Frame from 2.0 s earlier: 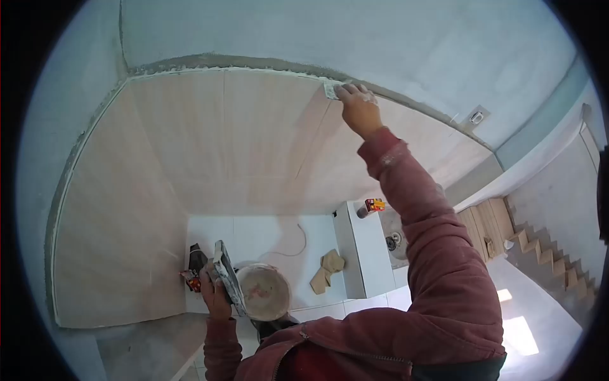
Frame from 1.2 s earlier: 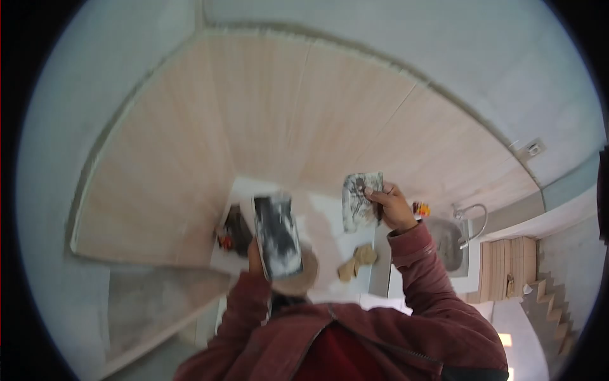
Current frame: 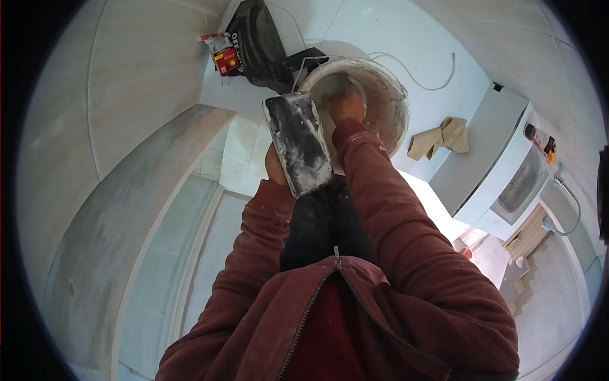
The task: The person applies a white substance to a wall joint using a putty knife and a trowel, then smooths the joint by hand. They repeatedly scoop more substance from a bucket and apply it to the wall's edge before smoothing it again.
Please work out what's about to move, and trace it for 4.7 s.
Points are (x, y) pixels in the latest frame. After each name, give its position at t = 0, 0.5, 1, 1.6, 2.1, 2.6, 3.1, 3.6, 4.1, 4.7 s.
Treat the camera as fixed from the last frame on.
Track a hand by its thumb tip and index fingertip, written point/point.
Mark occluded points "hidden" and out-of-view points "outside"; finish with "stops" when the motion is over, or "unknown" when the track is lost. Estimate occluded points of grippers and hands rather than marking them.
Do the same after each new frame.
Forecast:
small metal putty knife: (331, 95) (322, 95) (373, 129) (527, 264) hidden hidden (520, 364) (498, 339) (501, 343) (504, 335)
dark rectangular trowel: (299, 144) (297, 142) (279, 154) hidden hidden hidden (557, 347) (526, 324) (528, 328) (532, 319)
left hand: (279, 134)/(294, 125) (274, 133)/(292, 122) (260, 143)/(281, 130) unknown
right hand: (334, 94)/(347, 88) (327, 99)/(327, 89) (381, 129)/(372, 111) (520, 283)/(533, 246) unknown

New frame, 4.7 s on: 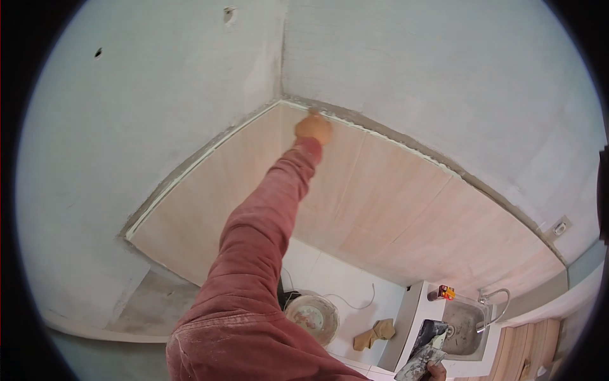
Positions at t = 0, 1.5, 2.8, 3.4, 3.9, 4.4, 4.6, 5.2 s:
small metal putty knife: (420, 364) (420, 360) (421, 354) (431, 363) (431, 373) (429, 369) stops
dark rectangular trowel: (428, 343) (427, 338) (437, 319) (441, 340) (443, 352) (441, 347) stops
left hand: (326, 122)/(311, 110) (337, 133)/(322, 113) (412, 331)/(440, 325) (350, 150)/(334, 124) (333, 133)/(327, 109) (332, 124)/(320, 111) (361, 139)/(350, 123) (320, 118)/(304, 105)
right hand: (428, 363)/(425, 363) (432, 356)/(426, 356) (434, 353)/(429, 342) (443, 363)/(441, 350) (442, 375)/(442, 362) (440, 370)/(439, 358) (437, 364)/(436, 351) (439, 364)/(434, 356)

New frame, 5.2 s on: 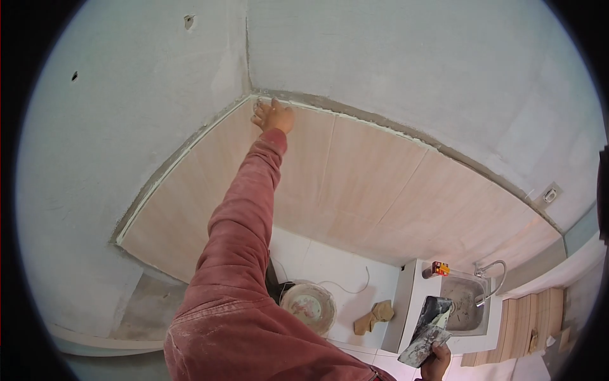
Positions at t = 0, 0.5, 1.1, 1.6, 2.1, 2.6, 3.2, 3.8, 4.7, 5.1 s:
small metal putty knife: (424, 346) (422, 342) (428, 349) (424, 344) (426, 348) (428, 350) (427, 353) (429, 358) (421, 326) (422, 328)
dark rectangular trowel: (432, 321) (429, 318) (437, 327) (431, 319) (434, 324) (435, 327) (436, 329) (440, 335) (430, 290) (433, 294)
left hand: (288, 107)/(272, 97) (348, 129)/(330, 109) (321, 126)/(304, 107) (306, 118)/(282, 103) (284, 117)/(274, 101) (287, 118)/(276, 98) (311, 131)/(299, 104) (330, 123)/(316, 105) (406, 286)/(435, 284) (396, 306)/(419, 302)
right hand: (436, 342)/(430, 334) (432, 338)/(427, 331) (439, 346)/(433, 340) (435, 339)/(431, 332) (437, 343)/(433, 337) (437, 347)/(431, 348) (440, 349)/(433, 351) (440, 355)/(435, 349) (432, 325)/(428, 315) (435, 327)/(432, 312)

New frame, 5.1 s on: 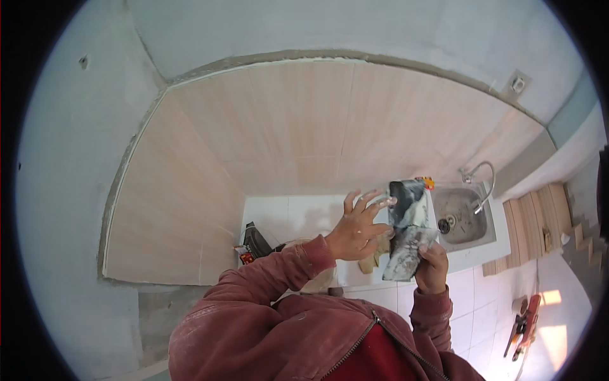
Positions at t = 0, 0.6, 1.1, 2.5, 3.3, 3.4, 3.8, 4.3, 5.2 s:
small metal putty knife: (408, 253) (432, 275) (437, 278) (445, 284) (447, 286) (448, 287) (452, 298) (446, 289) (435, 288)
dark rectangular trowel: (407, 211) (435, 245) (440, 249) (450, 259) (453, 260) (455, 262) (460, 274) (452, 263) (439, 262)
left hand: (370, 235)/(394, 225) (291, 76)/(275, 56) (294, 65)/(268, 59) (360, 72)/(336, 53) (400, 76)/(372, 58) (401, 78)/(378, 58) (360, 86)/(359, 69) (333, 66)/(357, 57) (270, 78)/(278, 60)
right hand: (423, 248)/(414, 233) (445, 272)/(440, 257) (448, 277)/(444, 265) (456, 284)/(452, 271) (457, 285)/(453, 273) (460, 287)/(456, 274) (463, 299)/(460, 287) (457, 288)/(453, 275) (446, 283)/(440, 276)

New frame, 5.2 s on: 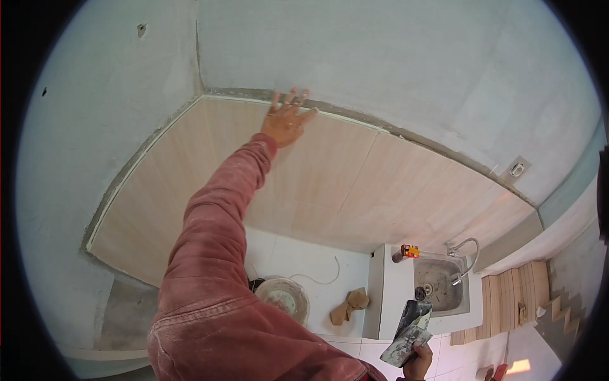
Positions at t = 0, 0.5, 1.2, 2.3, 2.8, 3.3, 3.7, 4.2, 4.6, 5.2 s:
small metal putty knife: (405, 346) (396, 338) (398, 338) (396, 332) (397, 336) (399, 339) (399, 335) (394, 343) (394, 333) (372, 285)
dark rectangular trowel: (413, 323) (401, 313) (404, 312) (401, 308) (402, 313) (406, 314) (405, 310) (403, 318) (398, 301) (304, 255)
left hand: (302, 124)/(314, 110) (218, 110)/(218, 92) (242, 107)/(229, 98) (239, 108)/(226, 95) (227, 108)/(216, 98) (246, 109)/(228, 98) (301, 115)/(283, 101) (395, 149)/(382, 125) (378, 283)/(385, 282) (292, 261)/(297, 244)
right hand: (417, 342)/(412, 336) (408, 334)/(403, 328) (410, 334)/(404, 339) (411, 327)/(404, 328) (407, 333)/(401, 326) (413, 334)/(405, 335) (410, 332)/(403, 336) (404, 343)/(402, 338) (409, 331)/(405, 313) (384, 280)/(378, 271)

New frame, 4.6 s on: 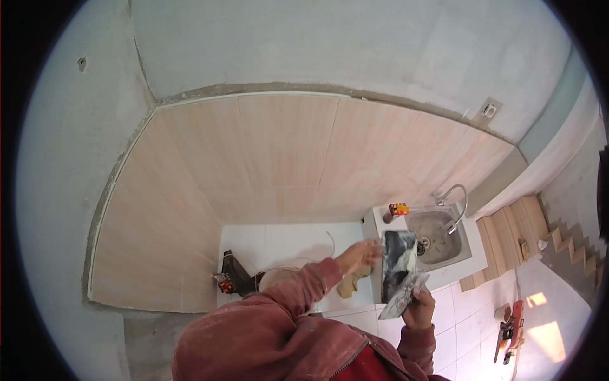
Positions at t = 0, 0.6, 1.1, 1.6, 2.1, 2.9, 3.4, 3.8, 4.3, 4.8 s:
small metal putty knife: (403, 295) (369, 253) (327, 243) (348, 224) (354, 104) (350, 116) (278, 235) (379, 127) (373, 100) (356, 100)
dark rectangular trowel: (399, 263) (293, 239) (289, 245) (278, 245) (265, 273) (263, 265) (257, 242) (247, 254) (251, 262) (250, 263)
left hand: (374, 248)/(381, 246) (283, 248)/(284, 230) (280, 252)/(278, 231) (270, 245)/(271, 232) (257, 276)/(255, 264) (256, 268)/(255, 252) (245, 244)/(249, 231) (238, 258)/(238, 244) (243, 266)/(243, 256) (241, 267)/(242, 256)
right hand: (418, 290)/(409, 273) (379, 245)/(371, 237) (339, 244)/(338, 235) (357, 217)/(354, 204) (363, 107)/(353, 99) (362, 120)/(353, 112) (285, 236)/(274, 232) (381, 129)/(378, 125) (380, 106)/(371, 100) (363, 103)/(350, 93)

